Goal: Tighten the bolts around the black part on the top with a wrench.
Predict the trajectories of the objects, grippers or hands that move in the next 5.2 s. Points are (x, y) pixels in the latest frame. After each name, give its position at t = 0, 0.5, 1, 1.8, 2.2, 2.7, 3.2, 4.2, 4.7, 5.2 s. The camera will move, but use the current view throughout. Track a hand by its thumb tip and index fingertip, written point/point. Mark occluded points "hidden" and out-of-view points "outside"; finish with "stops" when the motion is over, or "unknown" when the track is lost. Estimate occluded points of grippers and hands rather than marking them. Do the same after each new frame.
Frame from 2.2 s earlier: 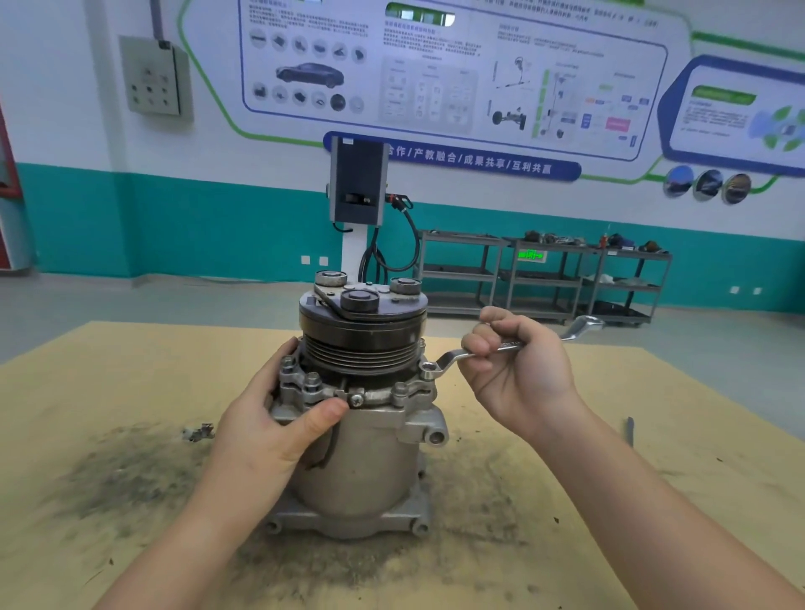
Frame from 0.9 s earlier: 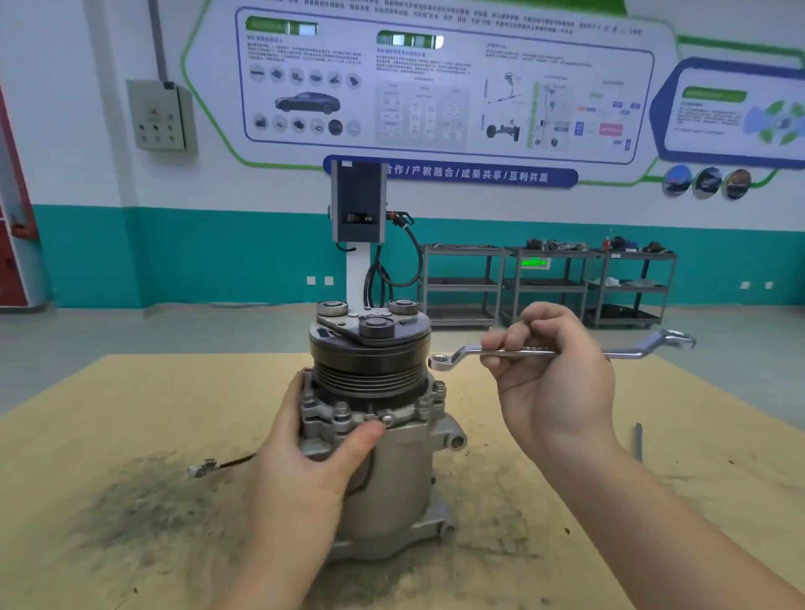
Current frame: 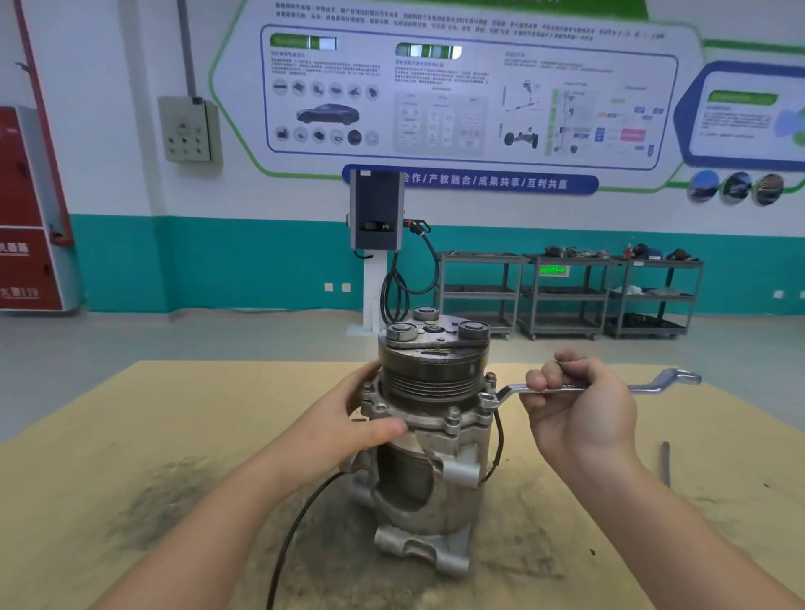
silver offset ring wrench: (589, 389) (598, 391) (575, 372) (552, 377) (498, 448) (554, 375) (559, 387) (547, 382) (546, 379) (488, 464)
metal compressor with black pulley: (430, 443) (424, 440) (405, 440) (396, 444) stops
left hand: (411, 427)/(391, 363) (420, 428)/(394, 355) (432, 425)/(372, 377) (382, 423)/(363, 375) (385, 418)/(352, 367) (369, 422)/(350, 369) stops
right hand: (555, 371)/(557, 358) (564, 364)/(561, 352) (536, 342)/(540, 324) (525, 363)/(526, 350) (461, 381)/(449, 389) (524, 363)/(524, 348) (528, 371)/(528, 359) (516, 379)/(520, 359) (518, 378)/(517, 357) (459, 412)/(441, 408)

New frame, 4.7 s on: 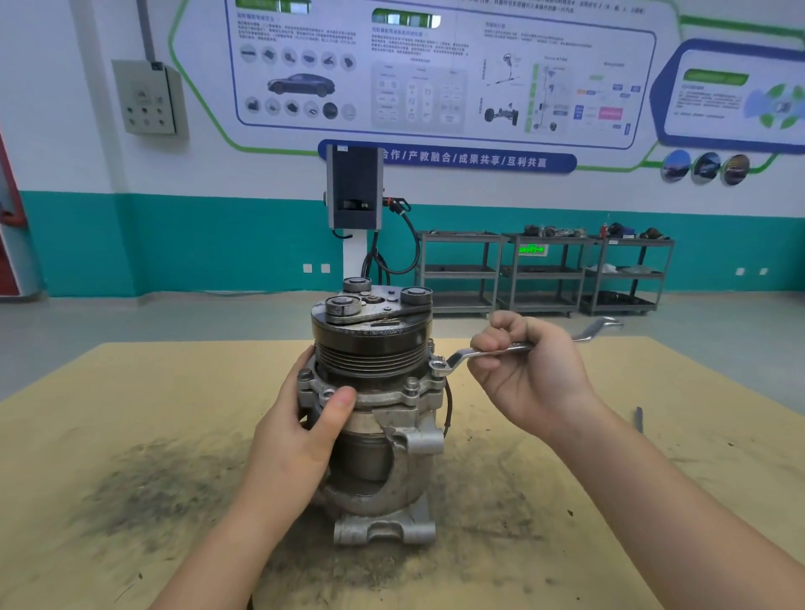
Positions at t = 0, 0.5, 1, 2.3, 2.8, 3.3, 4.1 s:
silver offset ring wrench: (528, 346) (470, 430) (540, 339) (549, 350) (515, 430) (547, 349) (558, 355)
right hand: (500, 345)/(499, 324) (440, 378)/(421, 374) (506, 314)/(503, 306) (512, 333)/(516, 314) (474, 359)/(450, 362) (510, 339)/(514, 321) (515, 351)/(514, 340)

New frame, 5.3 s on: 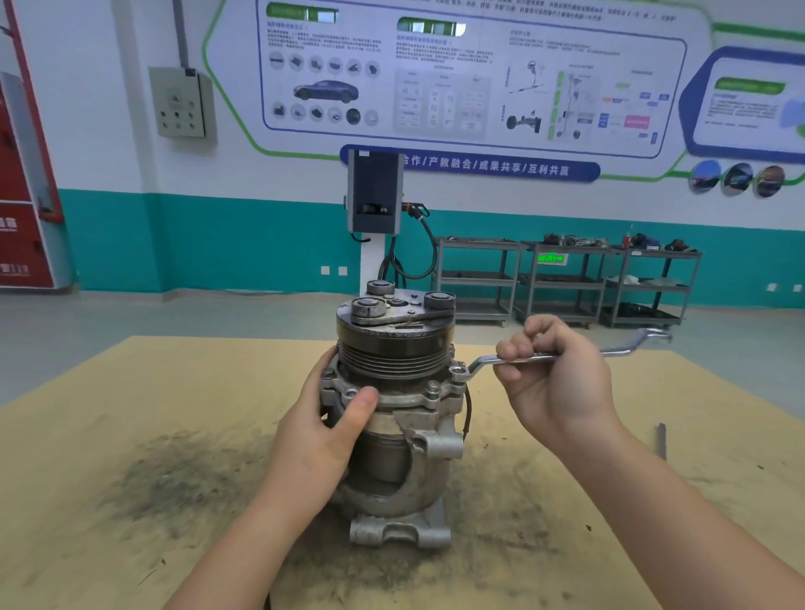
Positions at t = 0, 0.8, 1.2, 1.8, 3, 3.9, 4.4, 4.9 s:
silver offset ring wrench: (562, 356) (600, 349) (565, 358) (596, 357) (569, 376) (473, 451) (558, 385) (506, 452)
metal compressor with black pulley: (394, 418) (394, 417) (396, 418) (393, 417) (383, 421) stops
left hand: (366, 393)/(349, 341) (372, 389)/(350, 342) (371, 391)/(352, 340) (368, 390)/(353, 345) (347, 379)/(351, 346) (326, 377)/(344, 356) (323, 372)/(345, 361) (328, 372)/(345, 365)
right hand: (528, 356)/(533, 337) (557, 334)/(556, 319) (524, 346)/(530, 336) (541, 341)/(541, 316) (540, 325)/(535, 302) (453, 371)/(433, 359) (517, 349)/(517, 334) (480, 375)/(460, 370)

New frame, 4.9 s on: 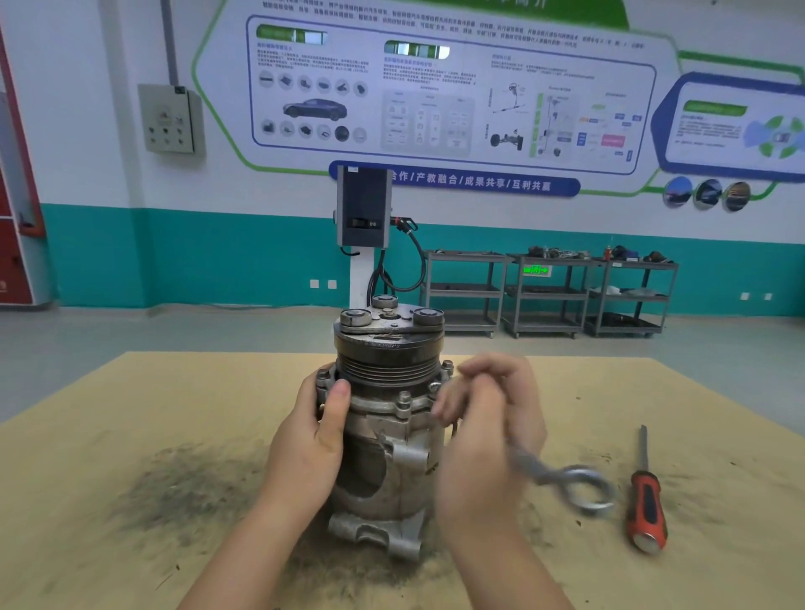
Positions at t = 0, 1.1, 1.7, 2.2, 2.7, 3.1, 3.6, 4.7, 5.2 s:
silver offset ring wrench: (503, 447) (456, 456) (552, 405) (574, 399) (532, 380) (496, 431) (545, 381) (558, 396) (539, 376)
right hand: (478, 379)/(461, 375) (439, 371)/(414, 357) (511, 371)/(508, 364) (529, 362)/(529, 346) (499, 357)/(500, 340) (472, 368)/(449, 361) (506, 358)/(502, 332) (515, 361)/(511, 347) (503, 352)/(501, 337)

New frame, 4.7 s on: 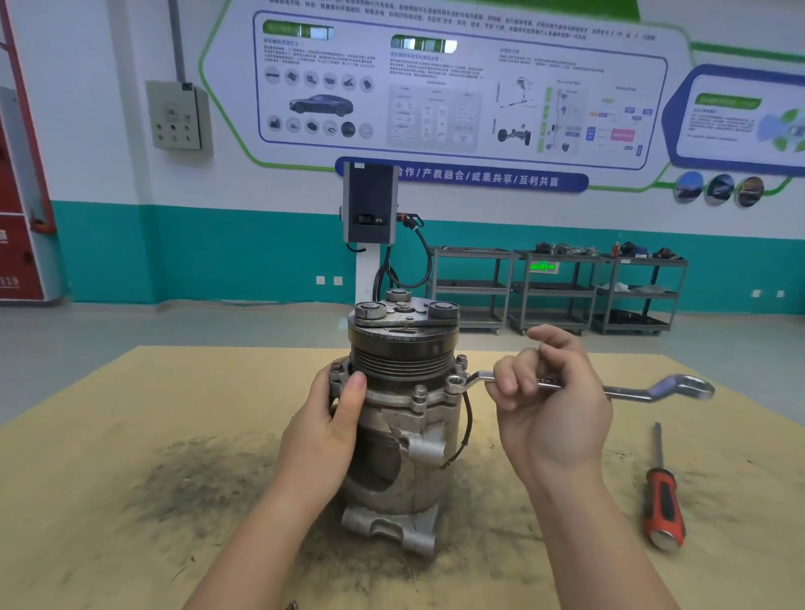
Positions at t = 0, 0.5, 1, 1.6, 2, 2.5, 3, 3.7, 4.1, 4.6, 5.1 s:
silver offset ring wrench: (576, 390) (557, 370) (545, 377) (554, 434) (578, 395) (576, 411) (583, 400) (487, 446) (581, 400) (575, 414) (588, 409)
right hand: (531, 355)/(528, 340) (519, 346)/(517, 330) (513, 352)/(517, 339) (515, 381)/(501, 375) (531, 362)/(539, 336) (529, 377)/(530, 365) (534, 358)/(534, 337) (460, 368)/(440, 367) (548, 338)/(523, 331) (528, 372)/(523, 357) (537, 359)/(539, 338)

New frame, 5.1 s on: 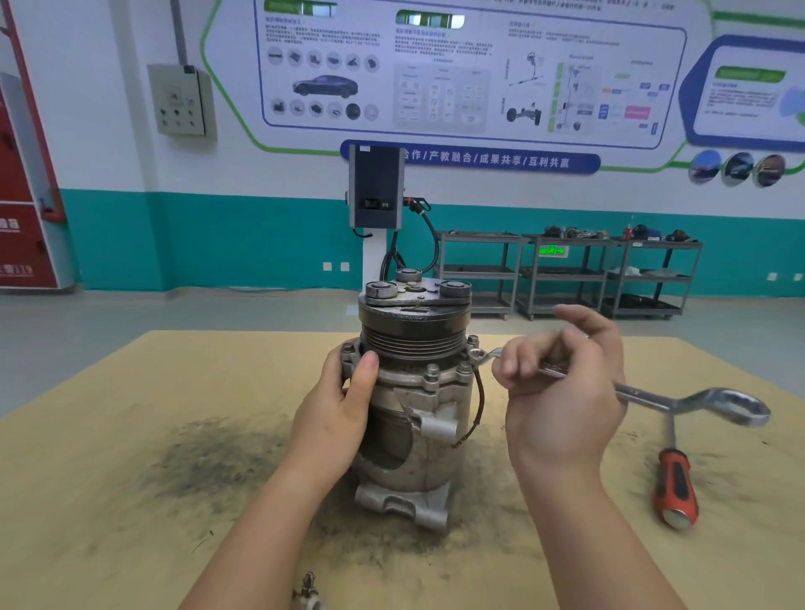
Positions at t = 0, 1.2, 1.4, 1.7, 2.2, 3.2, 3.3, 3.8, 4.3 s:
silver offset ring wrench: (604, 387) (584, 370) (587, 360) (586, 365) (559, 346) (613, 371) (596, 368) (592, 368) (610, 357)
left hand: (365, 354)/(374, 347) (398, 379)/(375, 343) (408, 386)/(376, 343) (412, 396)/(375, 342) (359, 351)/(379, 336) (414, 405)/(373, 339) stops
right hand: (551, 338)/(554, 316) (520, 334)/(529, 322) (531, 331)/(538, 314) (534, 332)/(543, 317) (522, 321)/(524, 302) (558, 329)/(552, 311) (545, 334)/(540, 315) (539, 342)/(541, 323) (553, 320)/(553, 298)

